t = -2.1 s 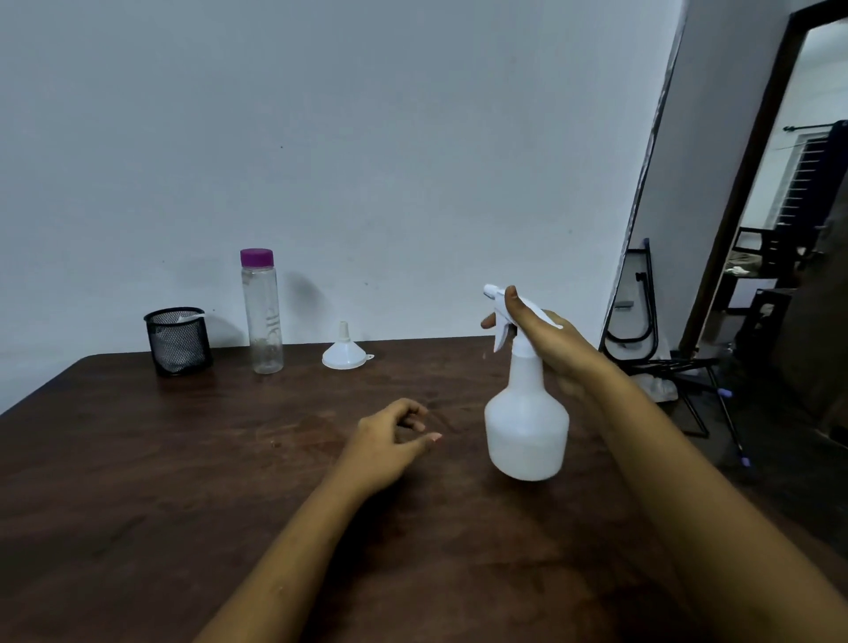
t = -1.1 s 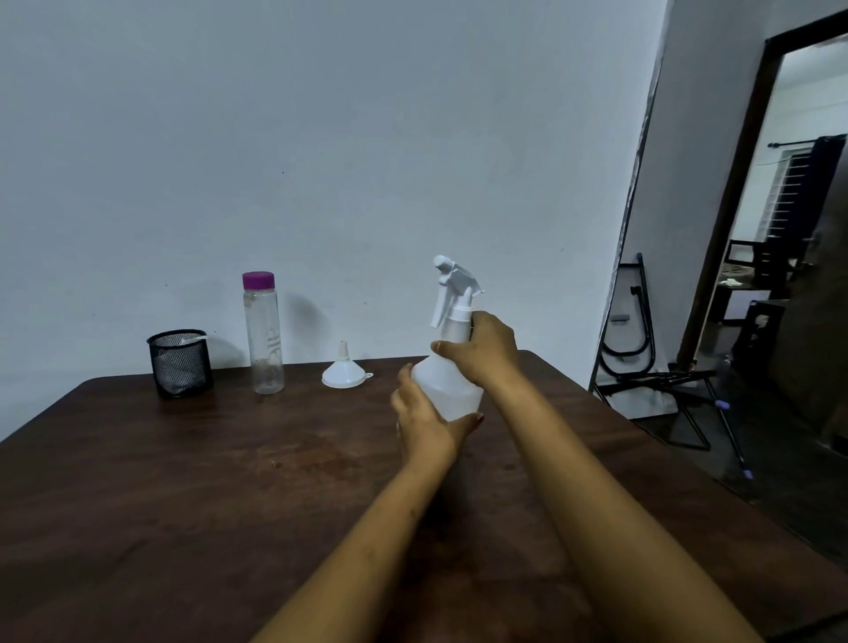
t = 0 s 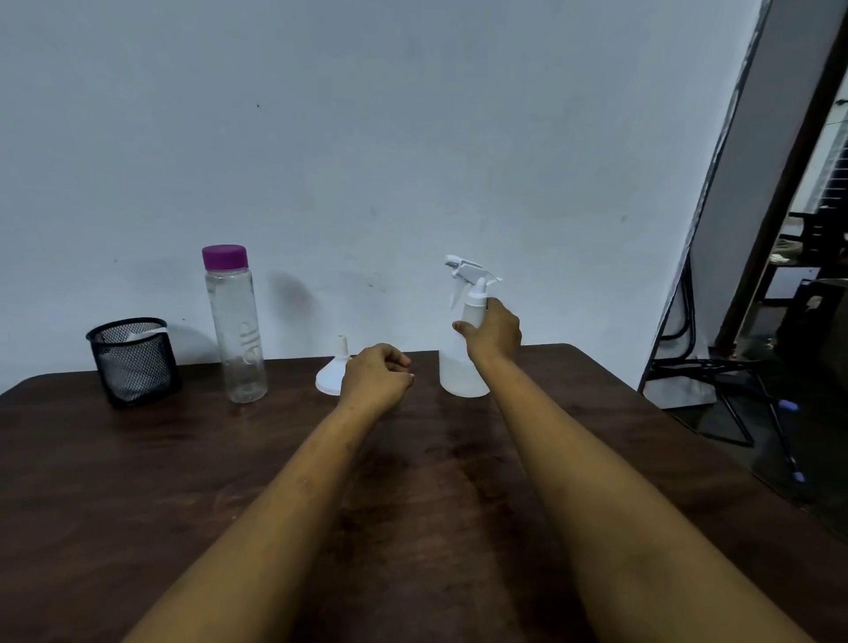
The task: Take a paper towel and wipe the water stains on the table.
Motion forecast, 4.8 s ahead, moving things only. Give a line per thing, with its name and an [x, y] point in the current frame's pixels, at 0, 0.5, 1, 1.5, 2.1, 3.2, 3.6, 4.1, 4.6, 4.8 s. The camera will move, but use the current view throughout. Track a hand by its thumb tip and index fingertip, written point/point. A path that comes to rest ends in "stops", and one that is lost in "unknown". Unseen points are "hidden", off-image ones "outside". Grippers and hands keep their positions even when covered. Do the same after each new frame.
white paper towel: [135, 355] [135, 355] [135, 355] [130, 357] [137, 355] [123, 305] [115, 313] [93, 357] [125, 365] [144, 351]
left hand: [408, 374]/[408, 363] [175, 373]/[179, 366] [38, 378]/[41, 369] [49, 385]/[57, 374] [51, 386]/[57, 380] [46, 354]/[48, 343] [39, 367]/[39, 355] [66, 336]/[89, 344] [78, 374]/[81, 334] [89, 375]/[110, 345]
right hand: [456, 322]/[478, 313] [308, 327]/[305, 310] [145, 368]/[144, 329] [153, 349]/[129, 337] [142, 346]/[133, 333] [129, 287]/[115, 289] [139, 287]/[129, 293] [103, 354]/[81, 370] [100, 372]/[118, 368] [120, 356]/[106, 359]

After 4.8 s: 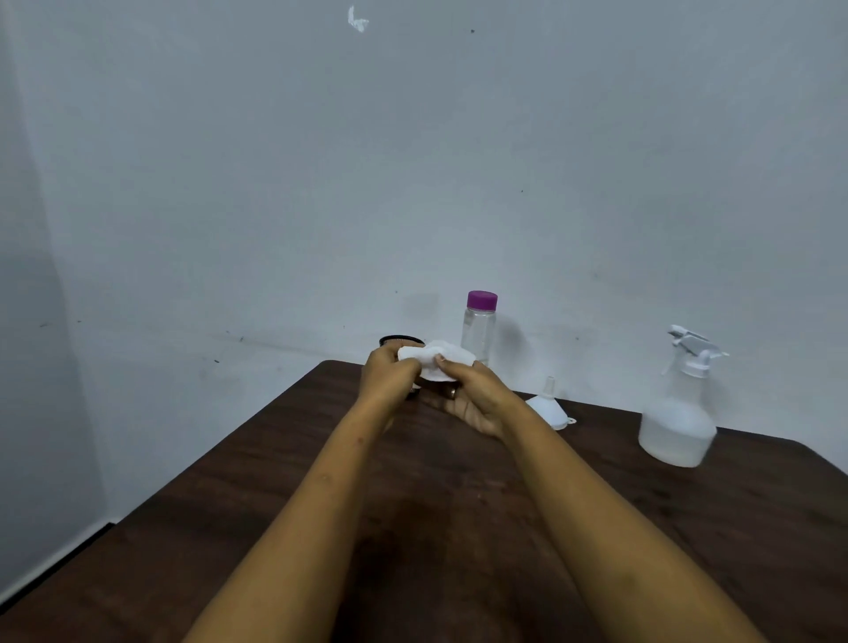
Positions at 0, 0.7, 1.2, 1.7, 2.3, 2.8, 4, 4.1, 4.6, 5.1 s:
white paper towel: [436, 359] [796, 443] [687, 562] [625, 510] [687, 555] [549, 489] [633, 616] [666, 617] [778, 546] [530, 489]
left hand: [417, 368]/[426, 351] [669, 488]/[671, 454] [590, 530]/[596, 511] [530, 499]/[525, 478] [518, 494]/[516, 479] [507, 479]/[507, 456] [581, 519]/[580, 490] [588, 523]/[587, 493] [588, 524]/[587, 495] [502, 486]/[503, 456]
right hand: [433, 360]/[420, 360] [750, 390]/[734, 354] [659, 523]/[660, 496] [592, 496]/[604, 470] [668, 544]/[655, 505] [502, 507]/[498, 475] [591, 603]/[573, 540] [628, 604]/[605, 544] [733, 525]/[748, 507] [489, 517]/[483, 473]

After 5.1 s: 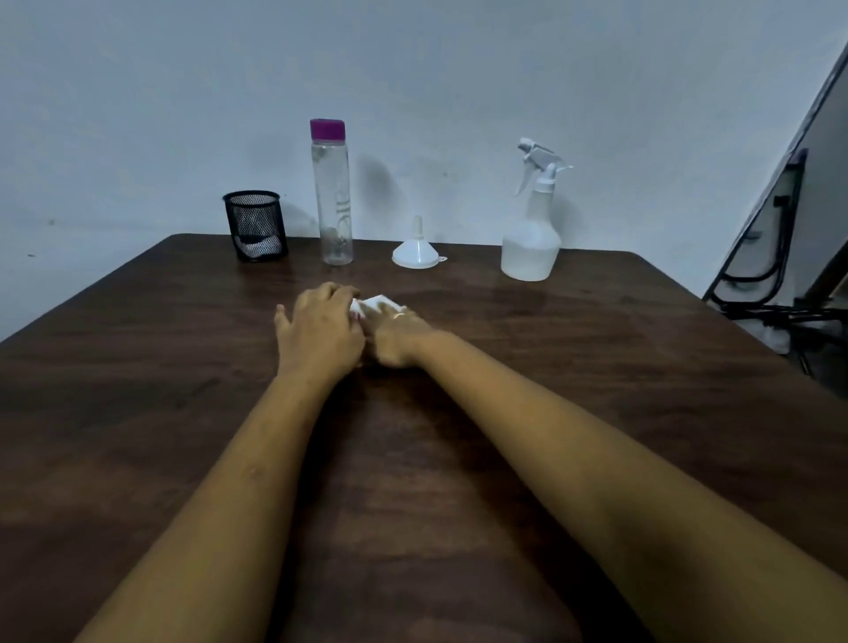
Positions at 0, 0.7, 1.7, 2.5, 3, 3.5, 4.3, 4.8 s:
white paper towel: [378, 309] [636, 323] hidden [661, 351] [389, 353] [331, 316] [598, 302] [591, 325]
left hand: [352, 312]/[356, 287] [425, 326]/[432, 277] [362, 295]/[357, 260] [454, 342]/[466, 322] [326, 319]/[339, 304] [302, 313]/[312, 299] [397, 315]/[407, 296] [407, 323]/[418, 304]
right hand: [349, 345]/[346, 311] [624, 320]/[631, 310] [349, 352]/[344, 323] [638, 355]/[645, 332] [354, 372]/[365, 329] [319, 348]/[300, 309] [579, 308]/[583, 290] [568, 333]/[576, 308]

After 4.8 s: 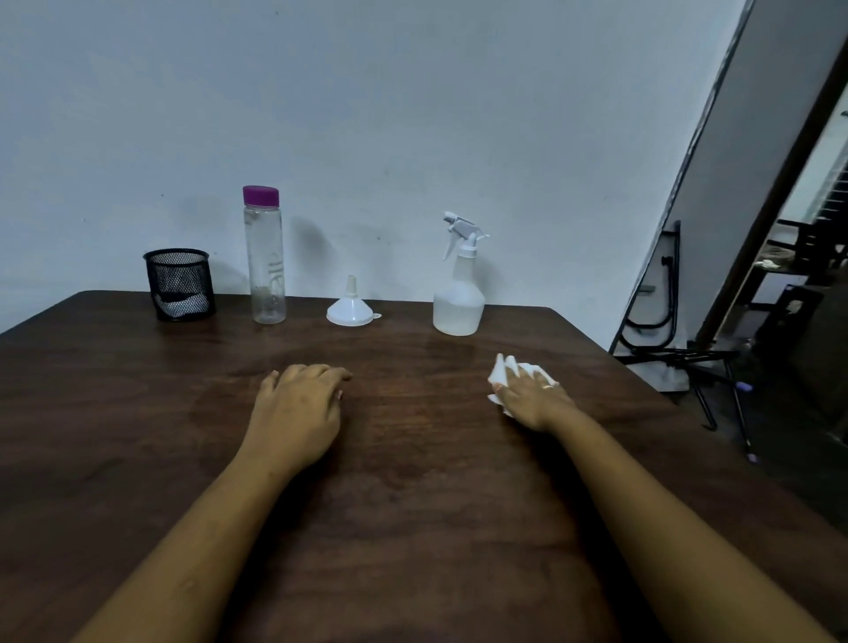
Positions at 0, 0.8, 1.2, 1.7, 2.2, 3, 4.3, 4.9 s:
white paper towel: [514, 378] [375, 405] [482, 385] [280, 375] [305, 429] [563, 397] [190, 390] [331, 351]
left hand: [337, 385]/[350, 366] [320, 395]/[336, 374] [315, 388]/[334, 368] [225, 381]/[243, 357] [256, 380]/[275, 357] [353, 410]/[375, 394] [143, 411]/[170, 388] [175, 405]/[202, 374]
right hand: [494, 386]/[501, 362] [365, 428]/[355, 402] [463, 390]/[469, 365] [249, 403]/[250, 366] [285, 443]/[274, 407] [551, 402]/[555, 383] [149, 434]/[141, 402] [311, 362]/[318, 338]

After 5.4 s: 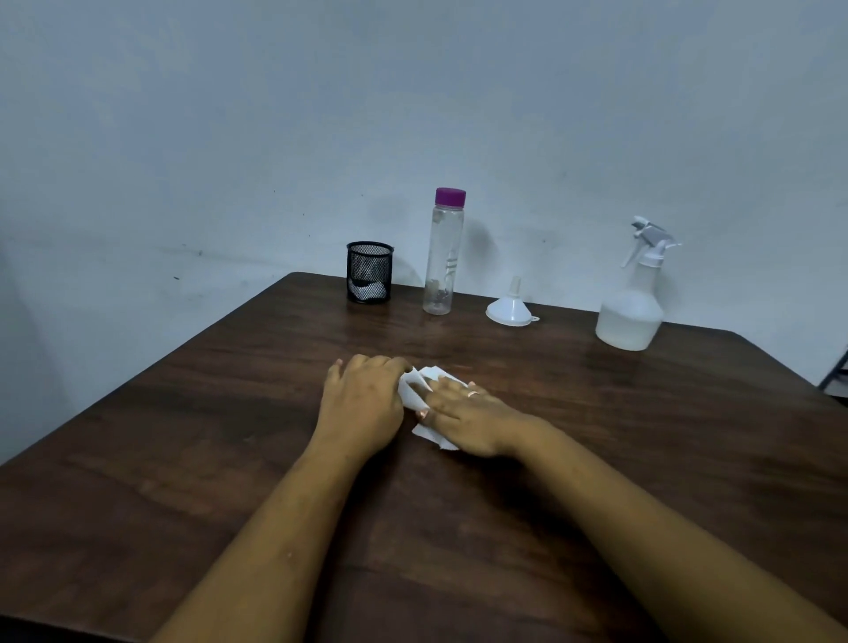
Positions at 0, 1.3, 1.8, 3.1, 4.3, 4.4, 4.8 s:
white paper towel: [429, 399] [407, 342] [542, 357] [564, 402] [532, 369] [535, 371] [591, 417]
left hand: [393, 379]/[409, 363] [402, 369]/[414, 347] [477, 379]/[490, 349] [546, 382]/[568, 365] [529, 363]/[529, 349] [525, 373]/[527, 352] [553, 392]/[584, 385]
right hand: [421, 408]/[412, 377] [401, 368]/[394, 332] [534, 357]/[532, 338] [517, 426]/[527, 372] [545, 356]/[549, 318] [544, 366]/[547, 329] [621, 402]/[606, 400]

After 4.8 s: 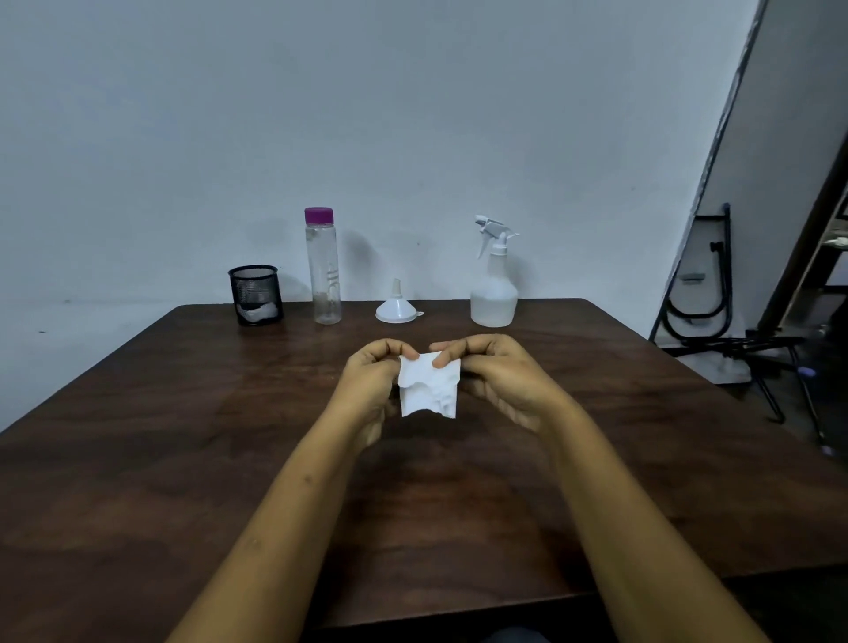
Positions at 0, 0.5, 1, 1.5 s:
white paper towel: [429, 384] outside outside hidden
left hand: [402, 371]/[418, 360] outside outside outside
right hand: [453, 368]/[434, 368] outside outside outside

